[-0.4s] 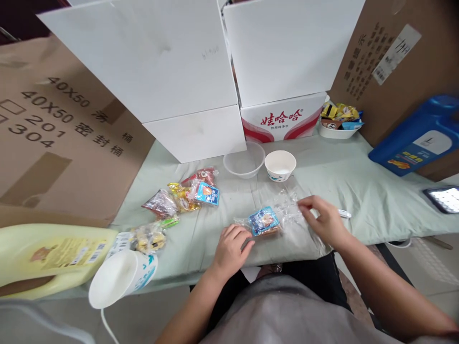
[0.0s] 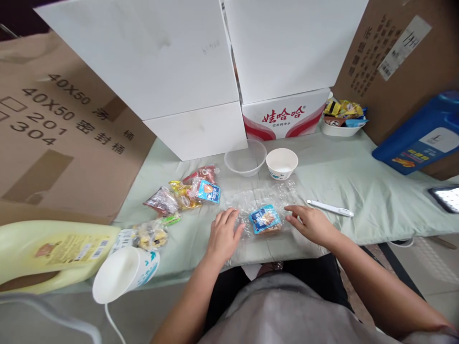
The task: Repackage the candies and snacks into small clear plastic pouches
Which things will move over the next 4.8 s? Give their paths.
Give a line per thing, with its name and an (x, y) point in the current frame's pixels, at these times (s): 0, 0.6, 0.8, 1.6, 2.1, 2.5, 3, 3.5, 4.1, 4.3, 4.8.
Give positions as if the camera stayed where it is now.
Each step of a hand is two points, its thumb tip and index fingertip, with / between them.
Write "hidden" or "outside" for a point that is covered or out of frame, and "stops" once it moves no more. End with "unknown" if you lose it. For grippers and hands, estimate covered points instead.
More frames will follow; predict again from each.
blue and orange snack packet: (265, 219) (265, 219) (267, 223) (245, 157) (249, 160) stops
clear plastic wrap: (262, 216) (258, 217) (260, 218) (262, 219) (267, 218) (265, 225) (267, 220) (267, 220) (267, 220) (266, 219) (264, 217)
left hand: (244, 224)/(243, 211) (269, 269)/(279, 270) (268, 231)/(272, 216) (250, 164)/(242, 150) (272, 261)/(265, 245) (233, 261)/(240, 264) (235, 216)/(231, 210) (262, 229)/(262, 214) (235, 245)/(240, 242) (230, 237)/(236, 237) (229, 213)/(230, 212)
right hand: (287, 217)/(283, 209) (287, 211)/(279, 208) (284, 212)/(279, 207) (287, 217)/(283, 219) (287, 216)/(283, 217) (304, 245)/(293, 236) (302, 209)/(300, 202) (283, 222)/(279, 210) (307, 237)/(299, 230) (306, 238)/(300, 232) (298, 208)/(297, 208)

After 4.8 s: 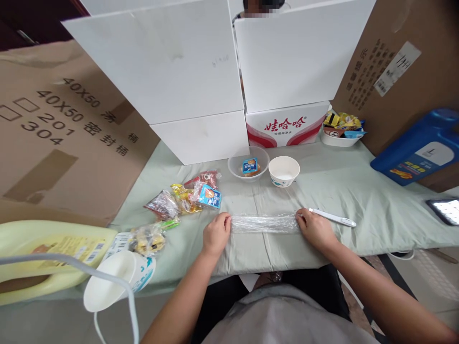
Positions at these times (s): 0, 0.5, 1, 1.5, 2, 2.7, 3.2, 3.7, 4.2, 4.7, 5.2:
clear plastic wrap: (264, 224) (264, 222) (273, 236) (278, 222) (275, 217) (275, 214) (277, 218) (275, 215) (270, 203) stops
left hand: (229, 218)/(230, 218) (254, 229)/(254, 215) (274, 252)/(274, 235) (275, 259)/(282, 234) (275, 252)/(283, 235) (270, 227)/(254, 206) (270, 227)/(262, 215) (263, 228)/(272, 225) (262, 225)/(266, 210) (264, 226)/(270, 210) (260, 224)/(265, 215)
right hand: (298, 215)/(297, 216) (276, 236)/(273, 218) (303, 265)/(293, 249) (297, 236)/(292, 238) (275, 204)/(273, 203) (279, 198)/(277, 197) (279, 228)/(276, 214) (279, 232)/(271, 230) (272, 198)/(272, 199) (274, 195)/(275, 195) (266, 220)/(265, 199)

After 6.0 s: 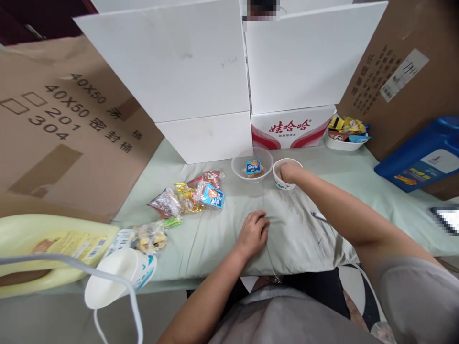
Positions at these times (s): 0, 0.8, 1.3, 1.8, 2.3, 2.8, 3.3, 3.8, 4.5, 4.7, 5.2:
white utility knife: (321, 218) (327, 219) (279, 217) (322, 217) (342, 222) stops
clear plastic wrap: (279, 191) (288, 177) stops
pink and blue snack packet: (212, 197) (235, 198) (259, 217) (258, 214) (258, 213) (259, 214) (260, 216) (260, 224) (247, 236) (222, 201) (259, 168)
clear plastic wrap: (209, 196) (236, 197) (259, 216) (264, 214) (260, 213) (258, 218) (258, 217) (257, 225) (259, 226) (246, 225) (245, 225)
left hand: (265, 227)/(270, 223) (236, 209)/(238, 206) (256, 224)/(259, 215) (251, 216)/(246, 204) (247, 228)/(249, 222) (255, 240)/(257, 242) (258, 226)/(260, 206) (262, 231)/(255, 215) (248, 236)/(248, 230) (231, 203)/(222, 198) (258, 171)/(257, 169)

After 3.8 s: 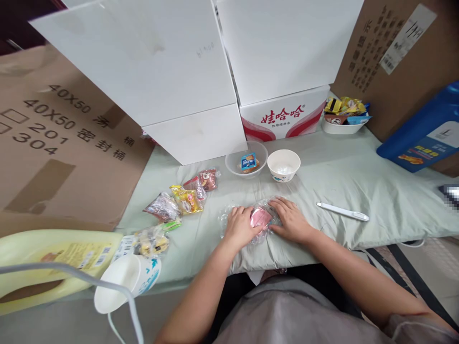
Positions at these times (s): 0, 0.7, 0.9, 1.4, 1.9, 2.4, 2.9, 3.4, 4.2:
pink and blue snack packet: (260, 219) (246, 233) (217, 200) (254, 162) (253, 165) stops
clear plastic wrap: (257, 221) (259, 221) (246, 222) (245, 221) (244, 220) (258, 222) (257, 227) (261, 234) (259, 221)
left hand: (262, 226)/(254, 211) (247, 233)/(247, 226) (227, 202)/(217, 197) (254, 166)/(253, 164) (250, 170)/(248, 169) (247, 222)/(245, 211) (227, 250)/(231, 250) (235, 239)/(226, 233) (228, 226)/(221, 213)
right hand: (270, 225)/(268, 206) (266, 230)/(265, 206) (266, 230)/(265, 206) (266, 231)/(264, 207) (267, 230)/(265, 207) (271, 235)/(272, 204) (294, 243)/(289, 245) (296, 239)/(290, 239) (295, 214)/(293, 216)

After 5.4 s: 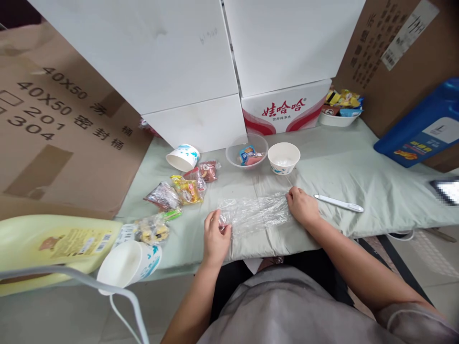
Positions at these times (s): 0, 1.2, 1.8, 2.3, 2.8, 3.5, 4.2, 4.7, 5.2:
clear plastic wrap: (255, 213) (264, 217) (270, 220) (268, 215) (268, 212) (256, 212) (282, 217) (275, 211) (273, 209)
left hand: (226, 224)/(220, 210) (268, 236)/(261, 209) (230, 239)/(232, 241) (232, 213)/(233, 213) (233, 210)/(233, 207) (235, 213)/(229, 202) (271, 241)/(281, 230) (270, 240)/(280, 224) (266, 229)/(260, 218)
right hand: (288, 194)/(290, 195) (296, 245)/(291, 222) (312, 230)/(305, 228) (302, 206)/(304, 207) (298, 204)/(298, 198) (287, 249)/(281, 223) (278, 207)/(276, 204) (268, 196)/(267, 187) (273, 189)/(272, 191)

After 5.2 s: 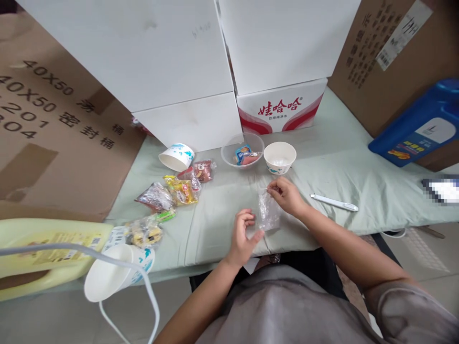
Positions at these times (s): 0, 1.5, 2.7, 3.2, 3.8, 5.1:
white utility knife: (334, 202) (334, 202) (334, 202) (334, 202) (334, 202) (303, 204)
clear plastic wrap: (269, 209) (265, 212) (259, 201) (275, 161) (279, 162) (279, 162)
plastic-wrapped yellow snack packet: (182, 190) (182, 190) (182, 190) (182, 190) (182, 190) (259, 207)
left hand: (261, 229)/(256, 218) (256, 213)/(262, 209) (255, 213)/(261, 208) (254, 211)/(258, 211) (252, 212)/(256, 210) (256, 218)/(251, 214)
right hand: (269, 189)/(268, 191) (268, 226)/(263, 226) (265, 207)/(259, 204) (277, 158)/(277, 158) (301, 183)/(301, 185) (300, 206)/(292, 200)

